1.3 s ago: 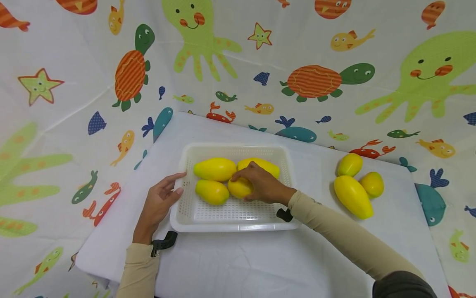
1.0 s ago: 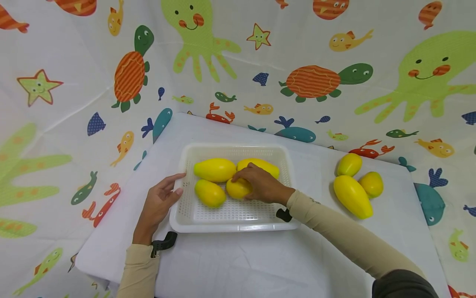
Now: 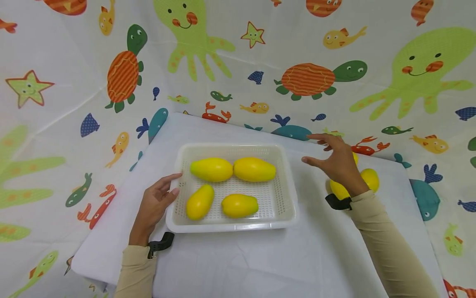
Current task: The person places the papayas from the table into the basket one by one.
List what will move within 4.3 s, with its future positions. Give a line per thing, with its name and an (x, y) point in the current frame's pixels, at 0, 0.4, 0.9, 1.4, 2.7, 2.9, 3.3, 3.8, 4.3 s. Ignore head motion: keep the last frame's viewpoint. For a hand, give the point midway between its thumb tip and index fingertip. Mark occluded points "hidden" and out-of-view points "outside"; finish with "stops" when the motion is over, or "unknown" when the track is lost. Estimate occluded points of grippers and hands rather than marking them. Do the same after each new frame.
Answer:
small oval yellow papaya: (353, 160) (353, 160) (343, 162) (336, 161) (293, 153) (284, 159) (268, 170) (257, 181) (246, 188)
right hand: (302, 147) (342, 142) (340, 154) (330, 158) (290, 153) (281, 160) (264, 172) (252, 185) (242, 189)

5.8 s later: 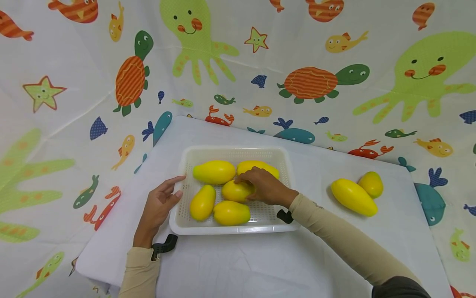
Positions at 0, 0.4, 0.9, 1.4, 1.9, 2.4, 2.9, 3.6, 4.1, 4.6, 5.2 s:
large yellow papaya: (353, 197) (353, 197) (353, 197) (353, 197) (353, 197) (351, 194) (343, 197) (314, 180) (281, 190) (263, 203) (259, 208)
right hand: (235, 193) (244, 185) (272, 167) (317, 159) (350, 173) (349, 191) (338, 194) (313, 182) (278, 192) (260, 205) (255, 211)

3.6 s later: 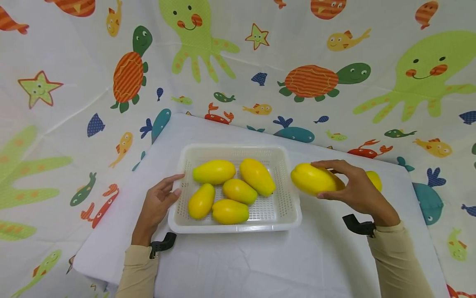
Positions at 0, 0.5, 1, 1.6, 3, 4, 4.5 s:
large yellow papaya: (316, 180) (283, 189) (264, 202) (259, 207) stops
greenish-yellow papaya: (373, 181) (373, 181) (373, 181) (373, 181) (373, 181) (368, 185) (361, 180)
right hand: (313, 182) (278, 191) (260, 204) (255, 210) (316, 152) (372, 174) (358, 172)

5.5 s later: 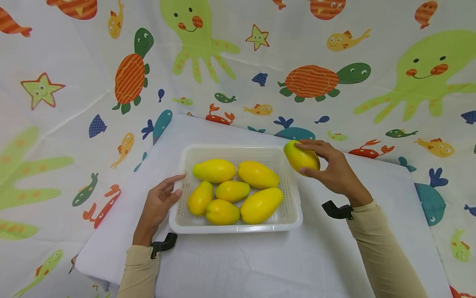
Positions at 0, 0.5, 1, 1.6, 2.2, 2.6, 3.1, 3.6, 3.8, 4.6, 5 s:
white plastic basket: (235, 190) (235, 190) (235, 190) (235, 190) (235, 190) (235, 190) (235, 190) (242, 190) (247, 191) (265, 194) (272, 195)
long yellow papaya with green tip: (215, 171) (215, 171) (215, 171) (215, 171) (215, 171) (215, 171) (215, 171) (221, 171) (226, 171) (244, 172) (251, 171)
long yellow papaya: (258, 175) (258, 175) (258, 175) (258, 175) (258, 175) (258, 175) (258, 175) (267, 172) (271, 173) (290, 177) (300, 178)
small pear-shaped yellow papaya: (201, 198) (201, 198) (201, 198) (201, 198) (201, 198) (201, 198) (201, 198) (207, 198) (211, 198) (227, 197) (234, 196)
small yellow papaya: (222, 212) (222, 212) (222, 212) (222, 212) (222, 212) (222, 212) (222, 212) (228, 213) (231, 214) (248, 214) (254, 214)
small oval yellow papaya: (233, 191) (233, 191) (233, 191) (233, 191) (233, 191) (233, 191) (233, 191) (237, 193) (241, 193) (258, 195) (265, 195)
large yellow papaya: (262, 205) (262, 205) (262, 205) (262, 205) (262, 205) (262, 205) (262, 205) (267, 210) (271, 210) (287, 215) (294, 216)
greenish-yellow papaya: (301, 157) (265, 176) (256, 182) (253, 182) (253, 182) (253, 182) (253, 182) (260, 185) (265, 186) (283, 190) (290, 191)
left hand: (177, 184) (177, 184) (177, 184) (177, 184) (177, 184) (177, 184) (177, 184) (185, 183) (190, 182) (209, 179) (216, 178)
right hand: (295, 159) (259, 180) (248, 188) (247, 187) (275, 173) (284, 175) (284, 177) (292, 181) (296, 183) (315, 190) (323, 192)

